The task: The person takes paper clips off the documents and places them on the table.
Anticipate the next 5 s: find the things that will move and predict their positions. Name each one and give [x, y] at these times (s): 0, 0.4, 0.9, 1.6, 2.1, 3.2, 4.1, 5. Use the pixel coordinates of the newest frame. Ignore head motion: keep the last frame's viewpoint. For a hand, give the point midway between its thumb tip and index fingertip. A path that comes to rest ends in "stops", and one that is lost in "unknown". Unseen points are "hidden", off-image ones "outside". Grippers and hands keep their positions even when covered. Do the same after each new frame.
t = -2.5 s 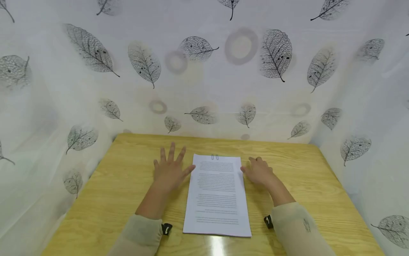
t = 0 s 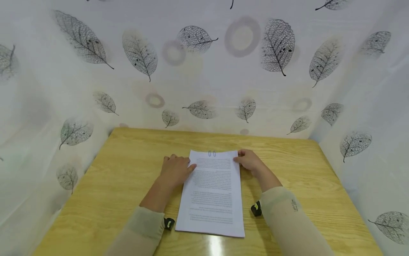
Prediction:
stack of printed white documents: [212, 190] [211, 191] [212, 194] [216, 196] stops
small dark paper clip: [210, 154] [210, 154] [210, 154] [211, 155] [210, 155] [200, 153] [185, 151] [176, 156]
left hand: [192, 164] [196, 152] [206, 150] [210, 153] [211, 155] [200, 153] [185, 151] [176, 156]

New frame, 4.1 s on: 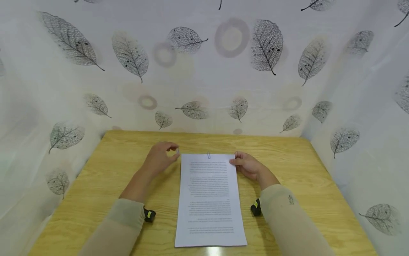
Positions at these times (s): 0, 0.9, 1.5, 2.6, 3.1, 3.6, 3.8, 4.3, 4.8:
small dark paper clip: [178, 151] [169, 157] stops
left hand: [178, 152] [170, 157] [169, 159] [170, 158] [182, 152] [199, 152] [204, 155] [207, 154] [209, 155]

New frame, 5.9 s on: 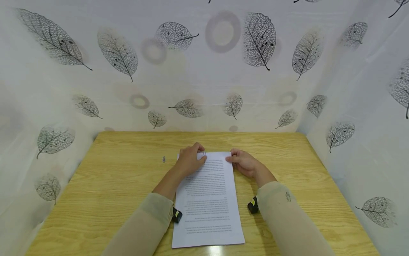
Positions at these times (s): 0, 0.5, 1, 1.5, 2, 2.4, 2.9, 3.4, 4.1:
small dark paper clip: [205, 154] [205, 154] [204, 154] [204, 154] [203, 153] [202, 150] [199, 147] [192, 147] [172, 149]
left hand: [205, 154] [204, 155] [205, 155] [204, 155] [203, 153] [201, 150] [200, 149] [192, 149] [173, 150]

